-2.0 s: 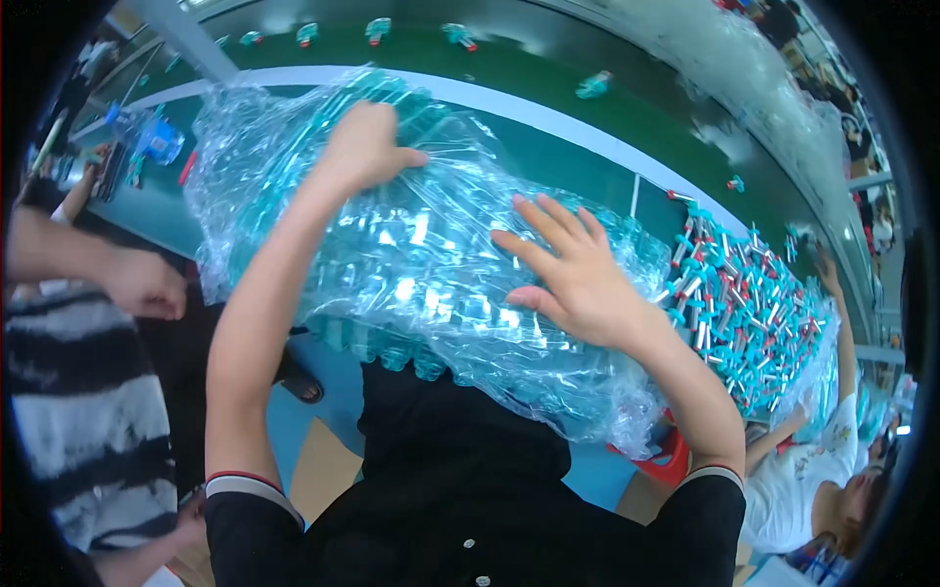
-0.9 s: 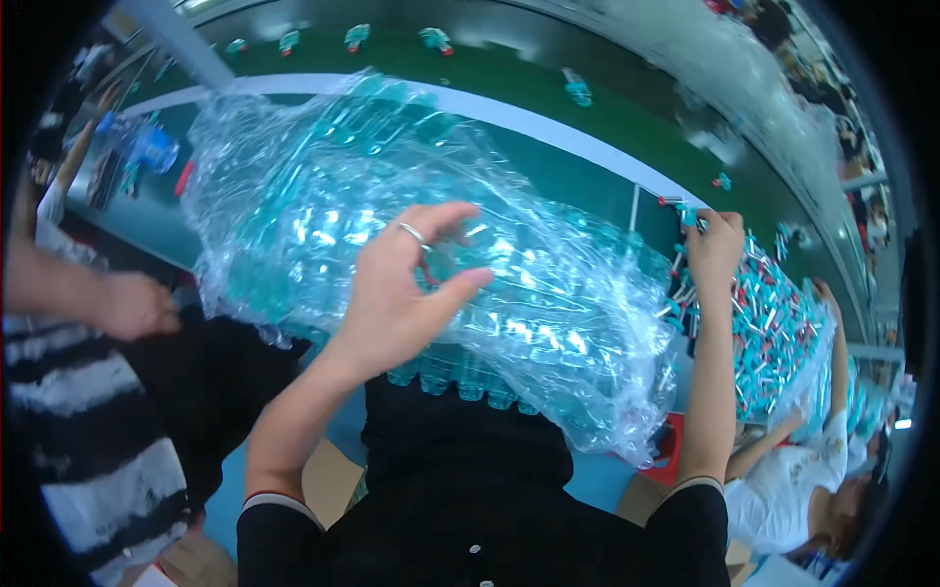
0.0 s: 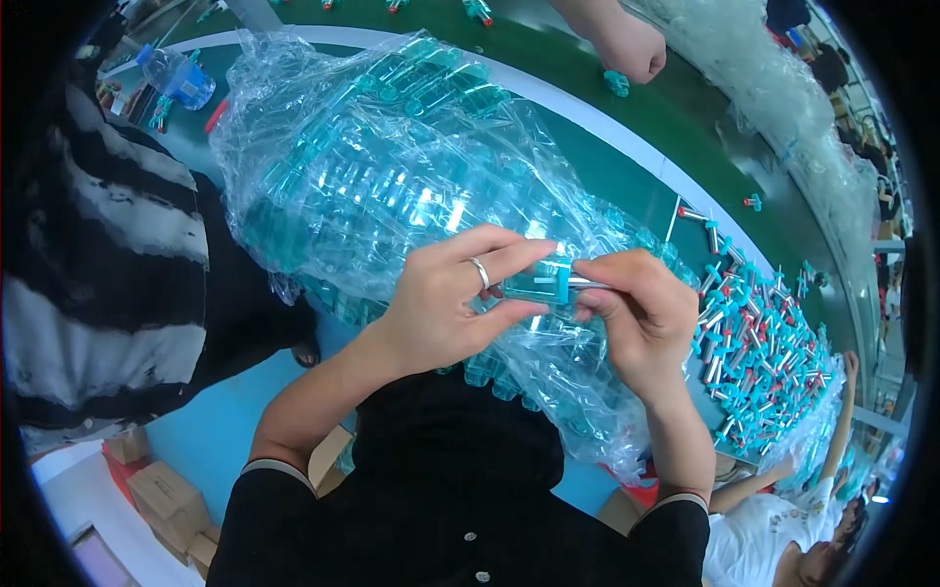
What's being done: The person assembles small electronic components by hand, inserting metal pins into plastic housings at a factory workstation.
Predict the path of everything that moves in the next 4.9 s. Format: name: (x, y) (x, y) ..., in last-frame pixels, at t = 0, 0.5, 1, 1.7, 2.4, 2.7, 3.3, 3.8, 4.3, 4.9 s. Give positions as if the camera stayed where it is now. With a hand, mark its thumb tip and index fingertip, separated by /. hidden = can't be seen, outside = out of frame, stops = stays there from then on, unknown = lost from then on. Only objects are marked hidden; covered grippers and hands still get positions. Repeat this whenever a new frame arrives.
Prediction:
clear plastic bag of teal housings: (426, 220) (426, 220) (426, 220) (426, 220) (426, 220) (426, 220) (426, 220) (425, 247) (458, 222) (490, 238)
clear teal plastic housing: (526, 279) (513, 285) (508, 295) (508, 307) (538, 295) (545, 297) (652, 171) (562, 34) stops
metal pin with teal cap and red tip: (579, 282) (567, 302) (555, 311) (554, 319) (568, 303) (573, 308) (681, 180) (551, 55) stops
left hand: (531, 308)/(554, 248) (514, 316)/(540, 254) (518, 331)/(550, 268) (522, 346)/(554, 282) (512, 304)/(557, 267) (515, 306)/(560, 268) (466, 322)/(468, 290) (409, 109)/(399, 74) (394, 91)/(415, 60) (399, 55)/(403, 41)
right hand: (585, 294)/(579, 269) (598, 313)/(581, 295) (585, 318)/(574, 308) (587, 328)/(578, 322) (558, 323)/(572, 298) (558, 322)/(579, 307) (691, 182)/(688, 175) (516, 353)/(519, 269) (510, 361)/(517, 284) (507, 356)/(516, 283)

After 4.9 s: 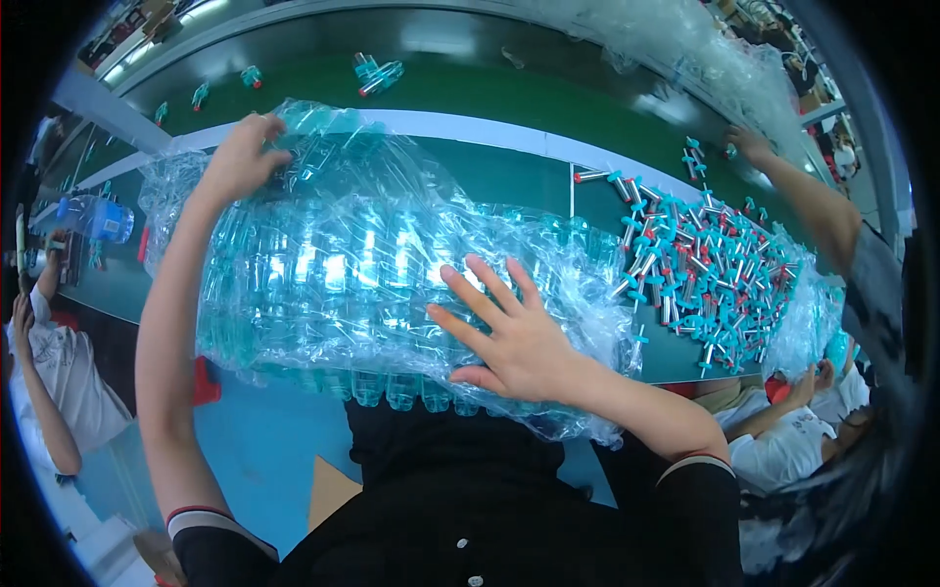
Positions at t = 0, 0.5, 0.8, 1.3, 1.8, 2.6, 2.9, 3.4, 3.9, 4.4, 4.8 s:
clear plastic bag of teal housings: (389, 286) (348, 285) stops
clear teal plastic housing: hidden (268, 180) (368, 241) (459, 295) (459, 316) (457, 340) (461, 343) (457, 345) stops
metal pin with teal cap and red tip: hidden hidden (627, 176) (511, 284) (503, 306) (501, 343) stops
left hand: (266, 142)/(266, 125) (267, 168)/(267, 149) (387, 263)/(381, 210) (462, 330)/(454, 261) (466, 346)/(465, 283) (474, 382)/(479, 316) (477, 384)/(484, 322) stops
right hand: (454, 380)/(434, 313) (643, 176)/(652, 168) (626, 180)/(634, 171) (513, 301)/(511, 280) (504, 320)/(496, 302) (503, 350)/(493, 343) (504, 355)/(493, 348) (503, 358)/(492, 345) (501, 352)/(491, 347) stops

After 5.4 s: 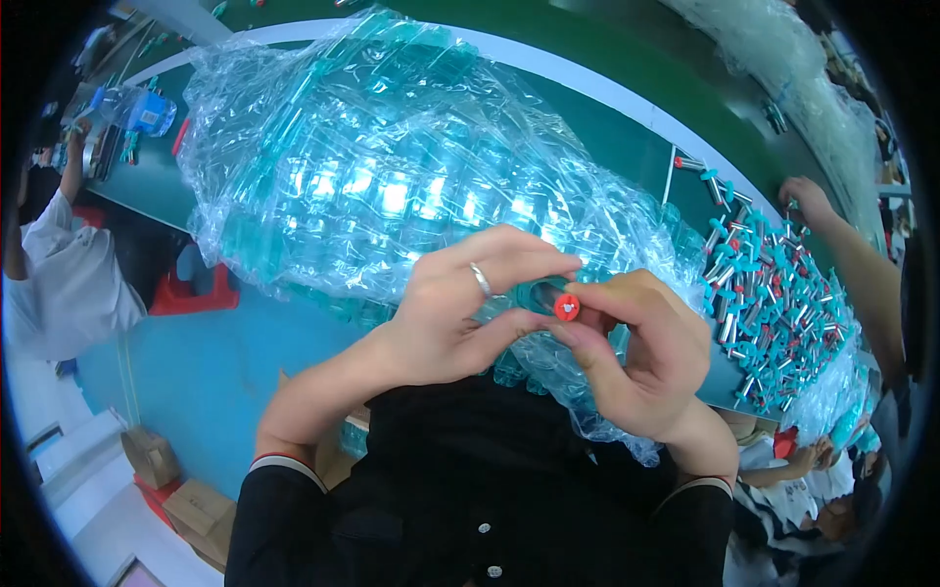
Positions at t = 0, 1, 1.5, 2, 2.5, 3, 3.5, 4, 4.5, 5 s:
clear plastic bag of teal housings: (423, 198) (423, 198) (480, 215) (427, 187) stops
clear teal plastic housing: (540, 295) (652, 95) (573, 47) stops
metal pin with teal cap and red tip: (564, 304) (680, 104) (590, 64) stops
clear teal plastic housing: hidden hidden hidden outside (426, 177) (532, 229) (533, 249) (516, 238) (511, 255) (507, 258)
metal pin with teal cap and red tip: hidden hidden hidden hidden (722, 165) (626, 219) (607, 241) (575, 229) (562, 236) (557, 236)
left hand: (541, 321)/(578, 268) (464, 99)/(483, 43) (430, 80)/(468, 46) outside (457, 220)/(457, 156) (546, 268)/(557, 192) (559, 280)/(564, 208) (537, 280)/(549, 213) (532, 289)/(547, 228) (527, 291)/(546, 233)
right hand: (562, 330)/(578, 295) (686, 106)/(692, 101) (493, 309)/(505, 227) (592, 266)/(586, 208) (713, 187)/(721, 177) (613, 248)/(613, 222) (604, 249)/(601, 230) (595, 261)/(577, 235) (579, 268)/(565, 253) (577, 266)/(562, 253)

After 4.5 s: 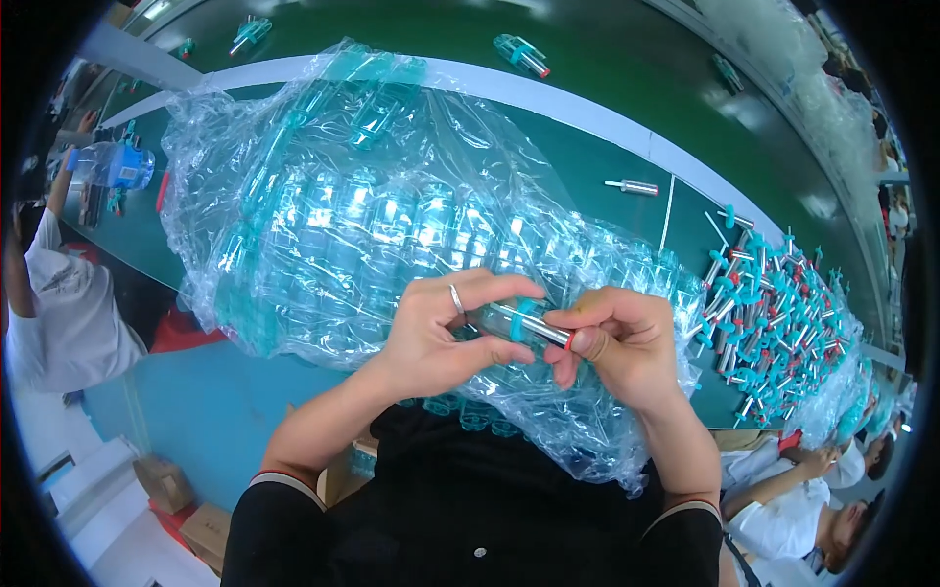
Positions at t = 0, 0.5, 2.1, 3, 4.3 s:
clear plastic bag of teal housings: (404, 235) (404, 235) (404, 235) (404, 235) (417, 267)
clear teal plastic housing: (498, 317) (494, 310) hidden (562, 38) (562, 38)
metal pin with teal cap and red tip: (545, 330) (533, 307) hidden (622, 95) (622, 95)
metal pin with teal cap and red tip: hidden hidden hidden (728, 318) (489, 331)
left hand: (520, 354)/(534, 293) (516, 357)/(533, 298) (379, 415)/(369, 389) (317, 394)/(307, 368) (336, 102)/(325, 105)
right hand: (567, 336)/(552, 322) (565, 334)/(549, 322) (672, 123)/(663, 109) (725, 322)/(725, 310) (487, 354)/(493, 338)

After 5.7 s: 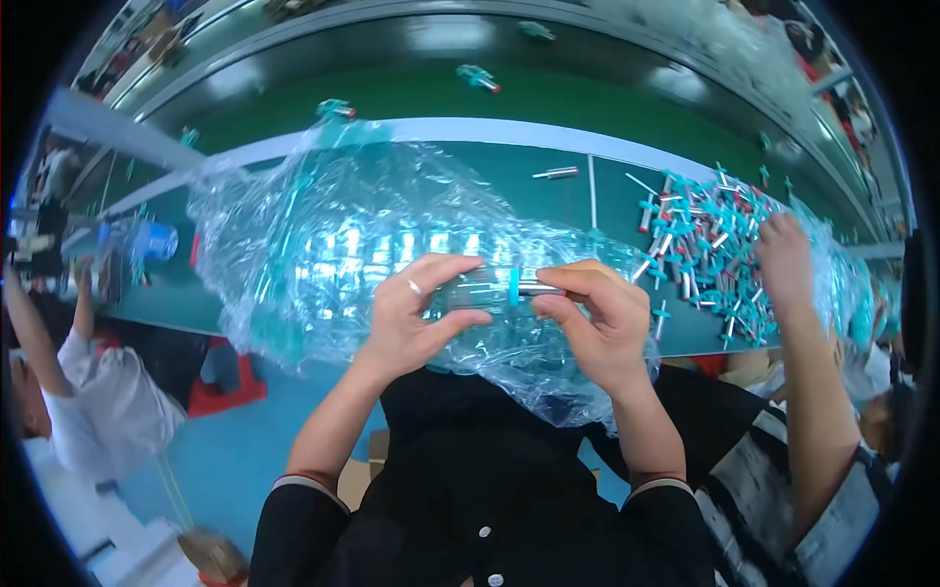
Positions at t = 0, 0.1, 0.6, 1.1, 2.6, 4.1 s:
clear teal plastic housing: (479, 288) (468, 293) (472, 306) (476, 319) (477, 354) (487, 352)
metal pin with teal cap and red tip: (538, 286) (523, 288) (524, 299) (524, 313) (519, 360) (530, 354)
left hand: (483, 319)/(475, 261) (481, 324)/(475, 266) (491, 337)/(484, 277) (497, 343)/(494, 291) (503, 387)/(509, 327) (514, 383)/(518, 327)
right hand: (540, 301)/(544, 276) (529, 300)/(530, 278) (531, 304)/(525, 289) (526, 319)/(524, 305) (548, 359)/(532, 352) (556, 354)/(543, 347)

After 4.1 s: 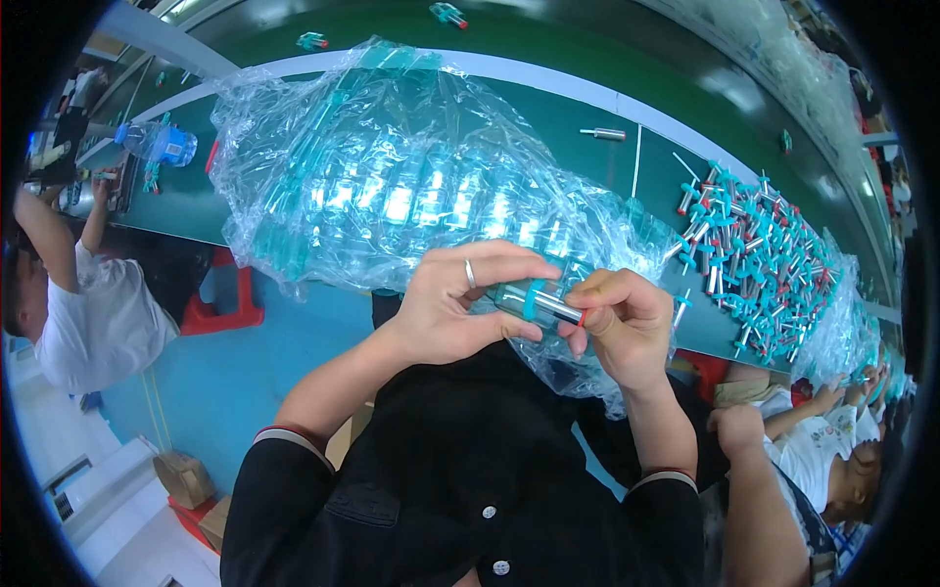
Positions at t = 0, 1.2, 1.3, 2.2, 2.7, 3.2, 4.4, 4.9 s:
clear plastic bag of teal housings: (423, 195) (423, 195) (423, 195) (423, 195) (423, 195) (423, 195) (471, 216) (450, 210)
clear teal plastic housing: (511, 296) (540, 295) (535, 297) (598, 278) (605, 267) (659, 106) (717, 69) (717, 69)
metal pin with teal cap and red tip: (558, 308) (573, 305) (570, 307) (627, 285) (636, 275) (684, 114) (732, 81) (732, 81)
left hand: (532, 337)/(550, 275) (532, 333)/(548, 275) (531, 334)/(546, 279) (534, 300)/(561, 270) (540, 294)/(567, 256) (394, 124)/(386, 96) (354, 68)/(338, 71) (358, 81)/(329, 82)
right hand: (586, 313)/(573, 304) (583, 312)/(570, 304) (581, 313)/(568, 305) (555, 305)/(563, 283) (558, 300)/(572, 284) (677, 124)/(679, 119) (495, 254)/(499, 188) (614, 158)/(614, 131)

